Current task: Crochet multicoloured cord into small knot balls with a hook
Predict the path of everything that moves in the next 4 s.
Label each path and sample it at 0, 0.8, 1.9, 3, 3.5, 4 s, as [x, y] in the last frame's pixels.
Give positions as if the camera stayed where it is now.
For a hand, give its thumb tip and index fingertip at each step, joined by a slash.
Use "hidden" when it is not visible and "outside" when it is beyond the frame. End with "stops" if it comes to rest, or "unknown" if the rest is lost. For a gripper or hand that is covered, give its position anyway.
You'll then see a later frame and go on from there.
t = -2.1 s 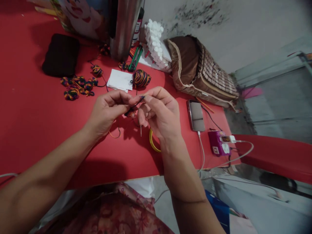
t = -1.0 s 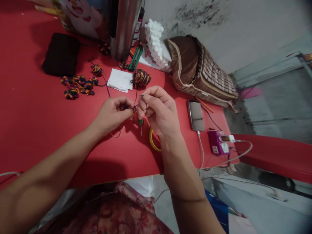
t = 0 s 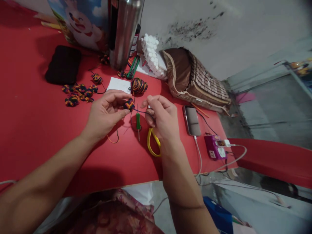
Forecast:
small multicoloured crocheted knot ball: [129, 105] [132, 109] [123, 111] [133, 120] [134, 118] [131, 118]
left hand: [132, 112]/[132, 98] [139, 115]/[129, 112] [128, 106]/[119, 109] [138, 115]/[129, 107] [134, 116]/[133, 115] [136, 115]/[128, 114]
right hand: [145, 92]/[145, 107] [131, 110]/[141, 113] [134, 100]/[136, 106] [130, 104]/[133, 108] [128, 103]/[133, 109] [127, 106]/[132, 112]

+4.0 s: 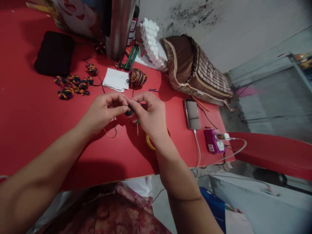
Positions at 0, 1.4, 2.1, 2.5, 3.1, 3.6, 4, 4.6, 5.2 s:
small multicoloured crocheted knot ball: [129, 111] [131, 105] [126, 98] [124, 96] [122, 94] [123, 103] [124, 105] [126, 107] [131, 104]
left hand: [135, 108]/[126, 107] [133, 104]/[126, 105] [132, 100]/[126, 99] [127, 100]/[126, 98] [121, 96]/[122, 100] [129, 97]/[123, 98] [128, 101]/[125, 102] [126, 101]/[125, 104] [133, 104]/[127, 105]
right hand: [125, 99]/[131, 105] [130, 95]/[130, 101] [126, 97]/[127, 101] [126, 99]/[126, 105] [129, 98]/[127, 100] [125, 102]/[121, 98] [126, 100]/[125, 101] [127, 101]/[130, 105] [132, 96]/[135, 99]

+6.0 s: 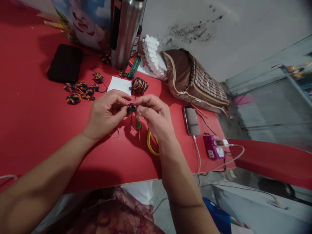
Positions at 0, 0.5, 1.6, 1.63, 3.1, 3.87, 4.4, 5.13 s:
small multicoloured crocheted knot ball: [131, 109] [131, 107] [127, 104] [127, 104] [129, 109] [127, 108] [129, 111] [129, 115]
left hand: [128, 109]/[127, 110] [128, 107]/[129, 109] [128, 105]/[127, 104] [128, 105]/[127, 104] [131, 109]/[132, 106] [131, 110]/[132, 106] [131, 110]/[129, 108] [133, 115]/[128, 113]
right hand: [135, 107]/[136, 104] [131, 105]/[134, 102] [130, 108]/[130, 108] [130, 108]/[130, 110] [134, 101]/[136, 105] [138, 99]/[140, 103] stops

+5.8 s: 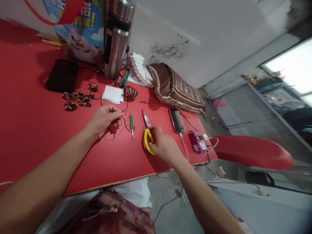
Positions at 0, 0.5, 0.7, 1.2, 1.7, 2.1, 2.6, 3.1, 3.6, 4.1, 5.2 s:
small multicoloured crocheted knot ball: [120, 118] [124, 120] [124, 119] [126, 120] [126, 119] [125, 119] [125, 118] [125, 118] [128, 116] [124, 109] [126, 113]
scissors with yellow and red handles: [149, 131] [154, 143] [149, 143] [150, 143] [148, 143] [148, 143] [148, 144] [155, 137] [150, 129] [146, 110] [146, 110]
left hand: [125, 115]/[121, 116] [129, 118]/[126, 119] [130, 118]/[127, 119] [132, 124]/[132, 120] [133, 125]/[132, 121] [133, 124]/[132, 122] [133, 123]/[132, 122] [132, 122]/[132, 118] [129, 120]/[132, 111] [131, 113]/[125, 107] [127, 113]/[124, 108]
right hand: [153, 141]/[153, 131] [142, 149]/[145, 142] [137, 148]/[142, 143] [138, 146]/[144, 141] [138, 146]/[142, 141] [137, 146]/[141, 142] [138, 147]/[142, 141] [144, 136]/[149, 135] [143, 124]/[143, 122] [125, 110]/[129, 111] [125, 115]/[129, 116]

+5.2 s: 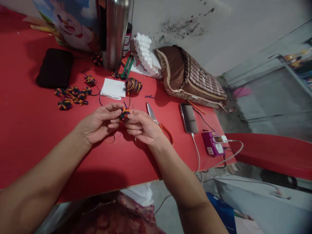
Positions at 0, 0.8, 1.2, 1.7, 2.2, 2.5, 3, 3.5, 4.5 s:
small multicoloured crocheted knot ball: [125, 114] [124, 110] [127, 117] [127, 114] [128, 112] [128, 115] [131, 115] [127, 108] [128, 114]
left hand: [126, 114]/[122, 107] [128, 112]/[123, 112] [128, 113]/[123, 115] [123, 114]/[126, 113] [125, 110]/[127, 112] [131, 112]/[126, 115] [132, 111]/[128, 115] [125, 107]/[124, 109] [130, 113]/[128, 115]
right hand: [124, 117]/[130, 116] [129, 107]/[131, 110] [129, 114]/[136, 118] [128, 115]/[134, 117] [127, 116]/[130, 116] [125, 118]/[128, 117] [130, 122]/[130, 118] [129, 116]/[130, 113] [126, 113]/[135, 117]

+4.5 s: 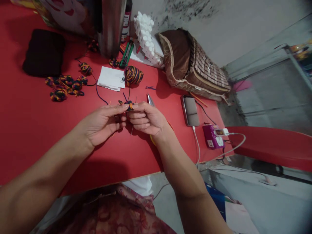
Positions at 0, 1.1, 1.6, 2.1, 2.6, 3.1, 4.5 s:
small multicoloured crocheted knot ball: [127, 106] [129, 113] [131, 111] [125, 114] [129, 117] [131, 117] [129, 105]
left hand: [129, 105]/[127, 107] [135, 100]/[124, 108] [133, 106]/[124, 108] [133, 107]/[126, 110] [133, 121]/[126, 117] [136, 120]/[128, 115] [131, 113]/[126, 100]
right hand: [125, 105]/[135, 110] [133, 115]/[141, 115] [132, 104]/[137, 109] [127, 114]/[132, 111] [126, 120]/[132, 115] [129, 120]/[133, 115] [134, 102]/[139, 106]

